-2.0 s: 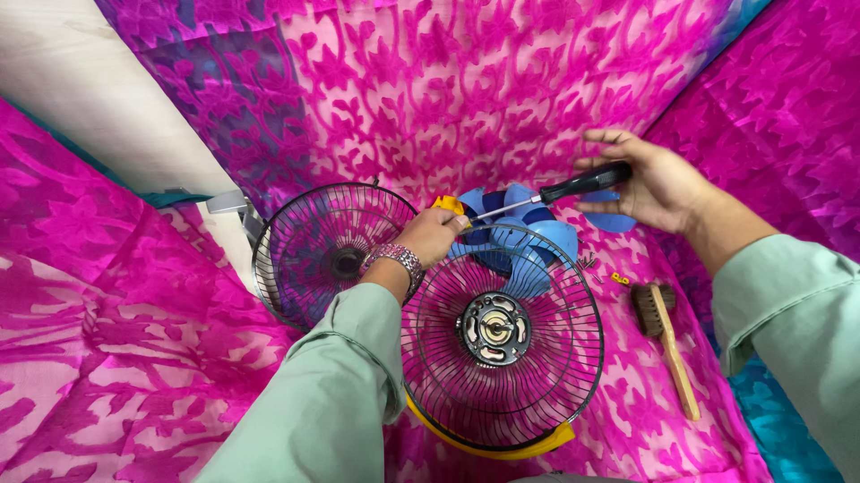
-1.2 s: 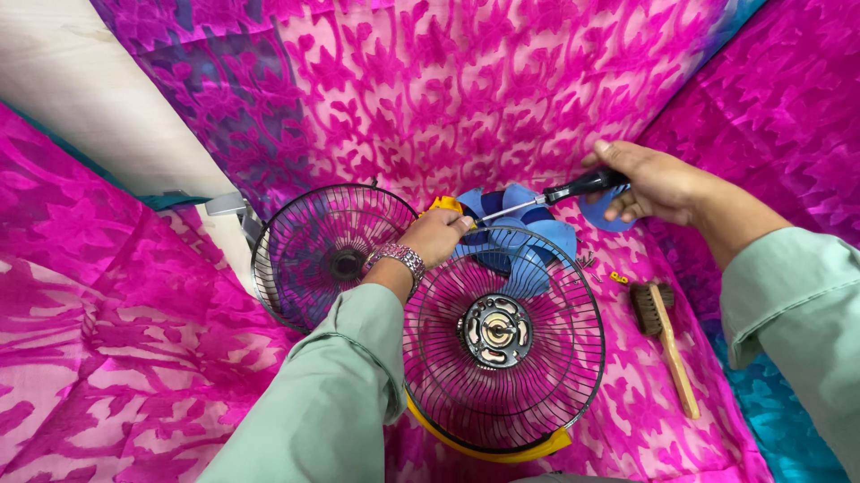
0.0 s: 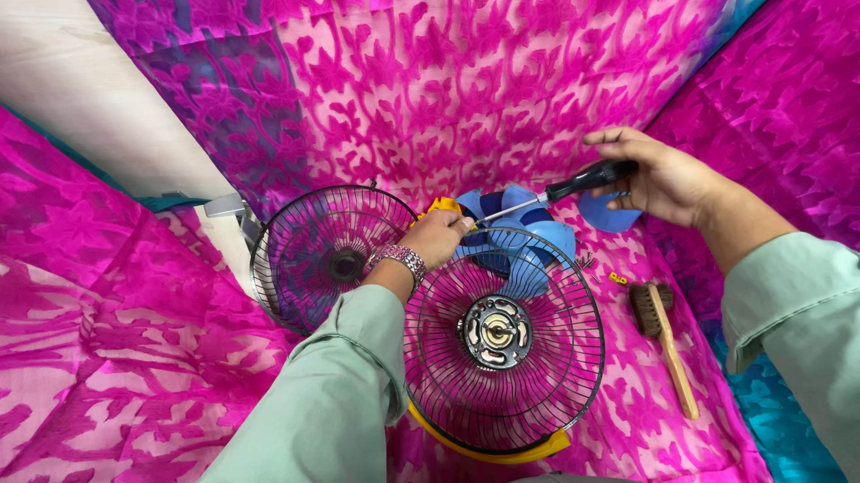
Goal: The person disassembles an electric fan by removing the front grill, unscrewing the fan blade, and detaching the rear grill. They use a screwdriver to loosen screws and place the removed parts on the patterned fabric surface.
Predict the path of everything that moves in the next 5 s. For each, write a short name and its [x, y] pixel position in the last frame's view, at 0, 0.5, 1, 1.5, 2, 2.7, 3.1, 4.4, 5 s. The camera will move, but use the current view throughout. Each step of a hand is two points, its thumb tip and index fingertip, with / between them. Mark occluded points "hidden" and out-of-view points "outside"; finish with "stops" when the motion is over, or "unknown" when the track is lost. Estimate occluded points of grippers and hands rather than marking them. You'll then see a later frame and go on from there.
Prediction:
black-handled screwdriver: [556, 192] [558, 194] [560, 193] [640, 166] [610, 211] [575, 262] [575, 266] [621, 279] hidden
right hand: [616, 152]/[597, 146] [603, 150]/[587, 161] [613, 157]/[600, 140] [678, 69]/[670, 40] [493, 225]/[494, 218] [494, 224]/[494, 218] [492, 222]/[498, 228] [546, 217]/[550, 213] [606, 292]/[610, 272]

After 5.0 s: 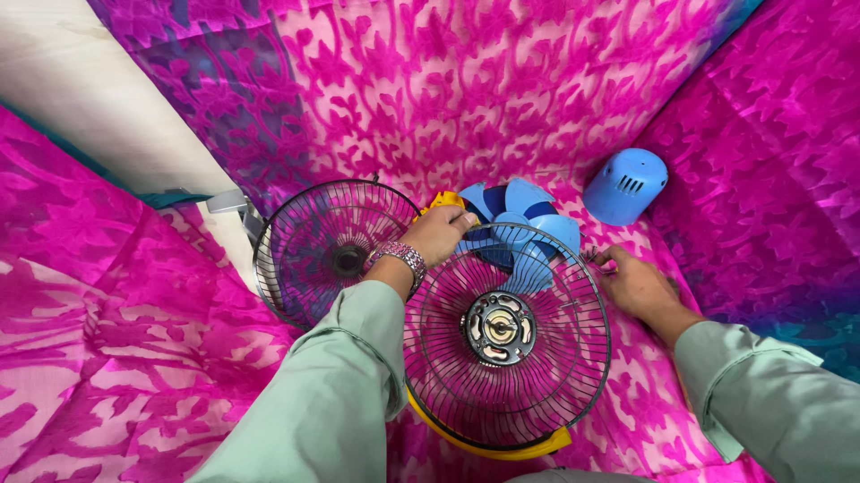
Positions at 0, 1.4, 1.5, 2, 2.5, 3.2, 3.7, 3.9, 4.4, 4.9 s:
black-handled screwdriver: hidden hidden hidden hidden hidden [571, 246] [568, 252] [567, 256] [610, 210] [566, 194]
right hand: [599, 279]/[602, 260] [565, 258]/[566, 248] [566, 257]/[567, 248] [567, 268]/[564, 261] [540, 201]/[542, 192] [489, 210]/[490, 213] [482, 213]/[486, 218] [476, 209]/[488, 221] [608, 155]/[584, 123] [615, 152]/[598, 159]

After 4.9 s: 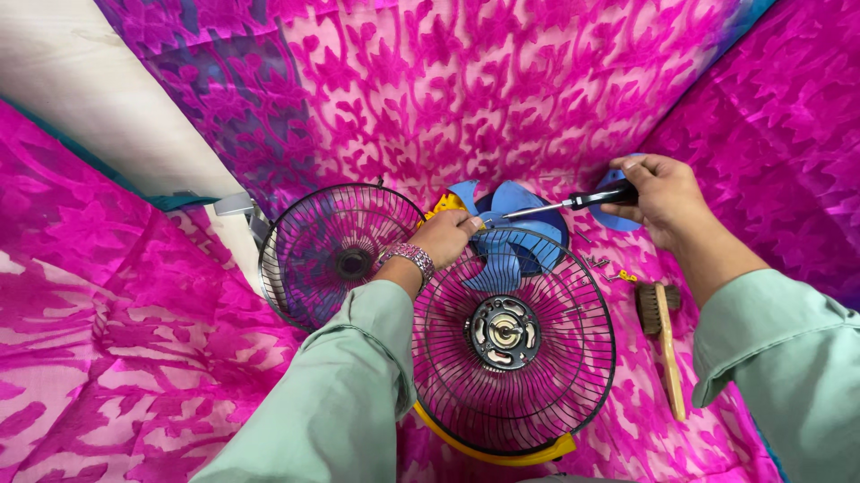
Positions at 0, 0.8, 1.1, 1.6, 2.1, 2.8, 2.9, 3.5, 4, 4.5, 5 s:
right hand: [629, 160]/[612, 167] [616, 165]/[609, 149] [613, 158]/[608, 174] [628, 172]/[608, 186] [622, 178]/[610, 192] [633, 186]/[620, 169] [621, 174]/[608, 177] [621, 180]/[611, 194] [629, 175]/[615, 174] [635, 187]/[625, 176] [639, 197]/[630, 179]

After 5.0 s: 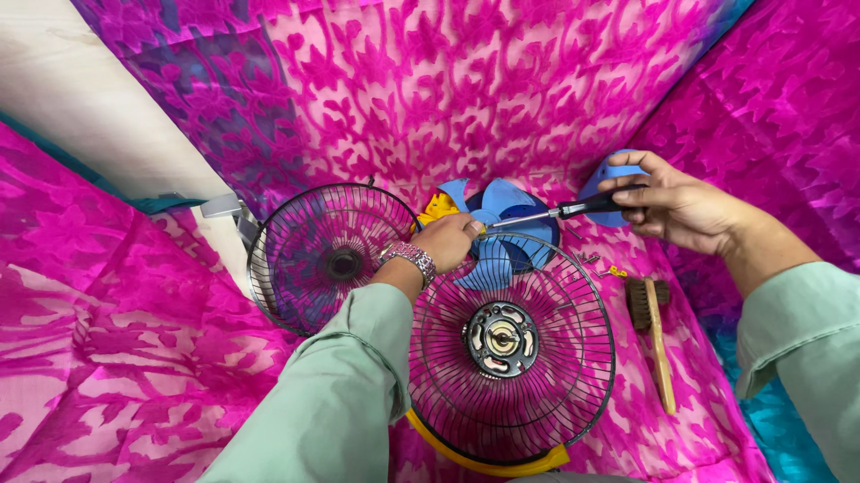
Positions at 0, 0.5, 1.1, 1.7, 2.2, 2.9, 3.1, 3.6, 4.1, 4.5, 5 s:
black-handled screwdriver: [570, 209] [571, 209] [570, 207] [570, 210] [569, 205] [598, 181] [636, 246] [565, 311] [559, 294] stops
yellow plastic rim strip: [450, 455] [450, 455] [447, 453] [448, 455] [447, 456] [446, 456] [447, 453] [448, 451] [438, 423] stops
right hand: [629, 192]/[620, 175] [632, 195]/[620, 171] [614, 176]/[603, 179] [608, 176]/[599, 177] [611, 169]/[597, 175] [655, 166]/[646, 175] [662, 250]/[647, 239] [597, 298]/[595, 287] [604, 262]/[604, 250] [601, 256]/[604, 249] [529, 224]/[526, 222]

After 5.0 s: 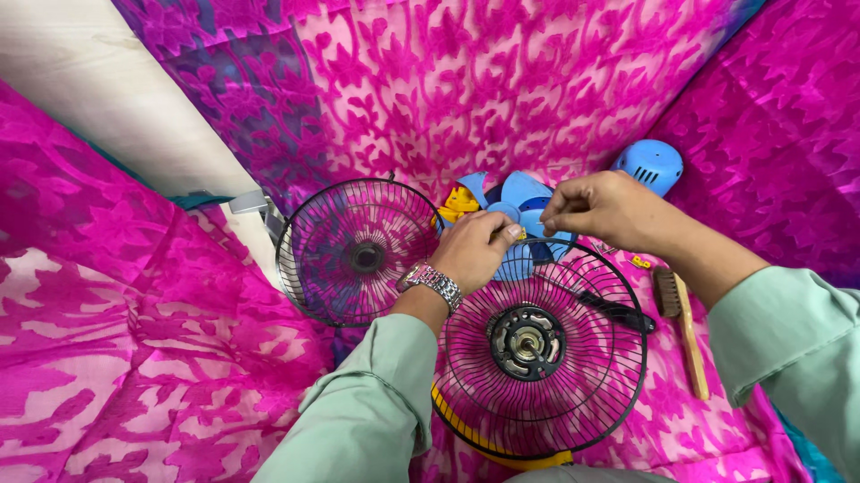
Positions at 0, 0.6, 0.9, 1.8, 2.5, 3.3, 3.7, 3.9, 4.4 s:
black-handled screwdriver: [595, 302] [595, 302] [595, 302] [595, 302] [618, 235] [628, 205] [636, 206] [636, 213] [624, 213]
left hand: [518, 228]/[511, 232] [520, 230]/[510, 232] [521, 229]/[510, 232] [520, 229]/[526, 226] [521, 226]/[527, 224] [525, 226]/[530, 222] [524, 225]/[530, 224] [524, 225]/[530, 224] [519, 226]/[524, 226]
right hand: [557, 223]/[554, 221] [541, 227]/[539, 222] [544, 227]/[544, 221] [609, 222]/[604, 207] [683, 226]/[667, 214] [705, 170]/[688, 162] [710, 174]/[695, 162] [710, 187]/[697, 173] [700, 175]/[683, 187]

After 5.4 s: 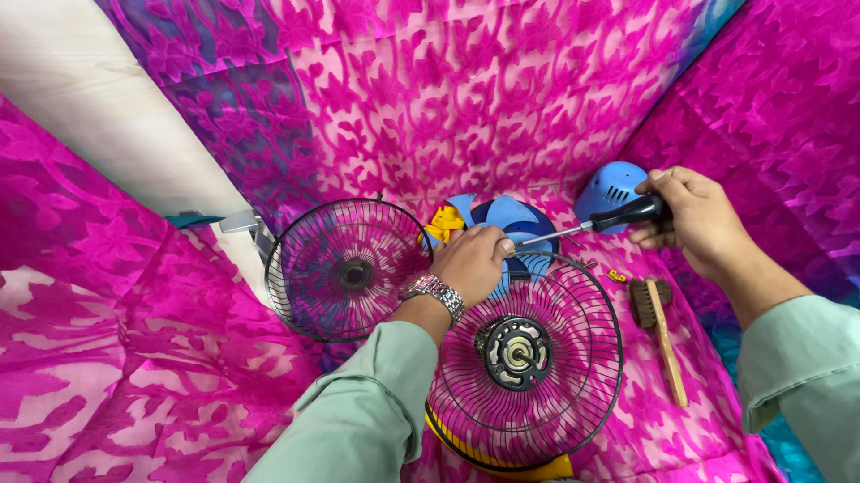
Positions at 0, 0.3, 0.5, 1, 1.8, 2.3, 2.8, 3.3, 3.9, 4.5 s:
black-handled screwdriver: [601, 221] [596, 220] [597, 221] [593, 221] [591, 223] [590, 223] [588, 222] [584, 222] [586, 229] [574, 226]
yellow plastic rim strip: [450, 443] [450, 439] [451, 444] [449, 446] [446, 444] [446, 447] [445, 446] [444, 446] [438, 452] [428, 433]
left hand: [506, 244]/[498, 247] [504, 242]/[499, 245] [507, 244]/[500, 247] [501, 241]/[496, 244] [500, 241]/[493, 244] [501, 243]/[495, 247] [498, 241]/[494, 244] [497, 240]/[492, 245] [495, 240]/[488, 244] [423, 291]/[411, 269]
right hand: [656, 174]/[638, 184] [658, 187]/[636, 181] [645, 181]/[628, 197] [633, 179]/[619, 192] [636, 186]/[630, 195] [638, 180]/[621, 182] [626, 190]/[626, 205] [626, 195]/[620, 205] [638, 214]/[624, 211] [593, 241]/[590, 223]

